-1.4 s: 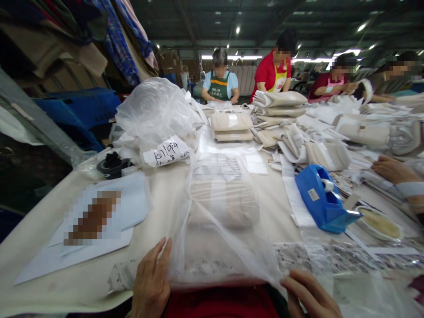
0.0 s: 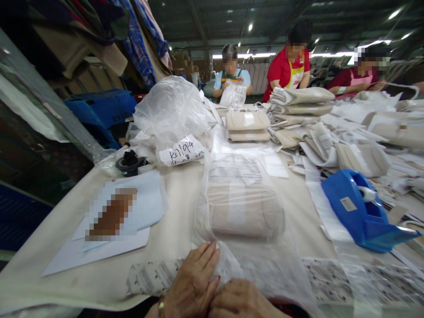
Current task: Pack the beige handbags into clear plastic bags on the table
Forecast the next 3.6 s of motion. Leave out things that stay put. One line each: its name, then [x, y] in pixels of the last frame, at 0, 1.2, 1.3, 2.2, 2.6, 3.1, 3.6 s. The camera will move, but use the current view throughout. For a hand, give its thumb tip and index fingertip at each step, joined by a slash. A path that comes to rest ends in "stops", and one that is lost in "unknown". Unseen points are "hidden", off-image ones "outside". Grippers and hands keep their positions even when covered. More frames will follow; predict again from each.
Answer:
beige handbag in clear plastic bag: [242, 212] [241, 210] [242, 210] [238, 202] [238, 201] [237, 203] [240, 198]
left hand: [216, 276]/[223, 253] [202, 242]/[216, 241] [204, 243]/[218, 241] [203, 216]/[201, 223] [202, 215]/[201, 218] [200, 210]/[196, 206] [231, 212]/[227, 215]
right hand: [211, 309]/[204, 310] [306, 270]/[283, 258] [297, 271]/[277, 259] [281, 219]/[277, 233] [274, 218]/[276, 229] [277, 212]/[279, 229] [277, 209]/[278, 229]

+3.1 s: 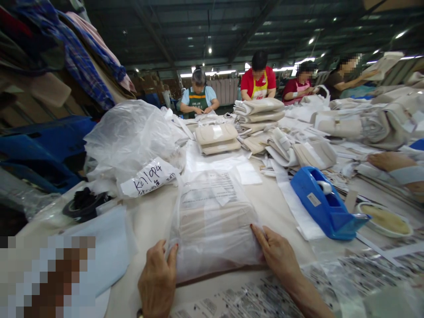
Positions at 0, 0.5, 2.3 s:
beige handbag in clear plastic bag: [213, 226] [215, 220] [215, 216]
left hand: [172, 248]/[167, 243] [205, 242]/[202, 246] [216, 236]/[216, 217]

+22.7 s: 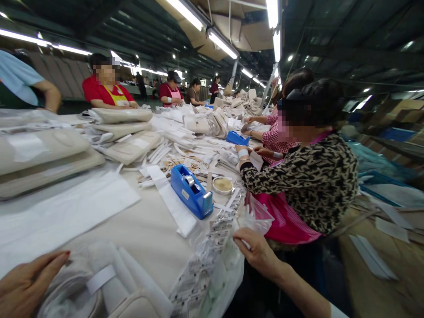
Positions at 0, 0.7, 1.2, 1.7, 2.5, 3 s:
small clear plastic bag: hidden hidden [233, 251] [167, 259] [47, 282] [47, 282]

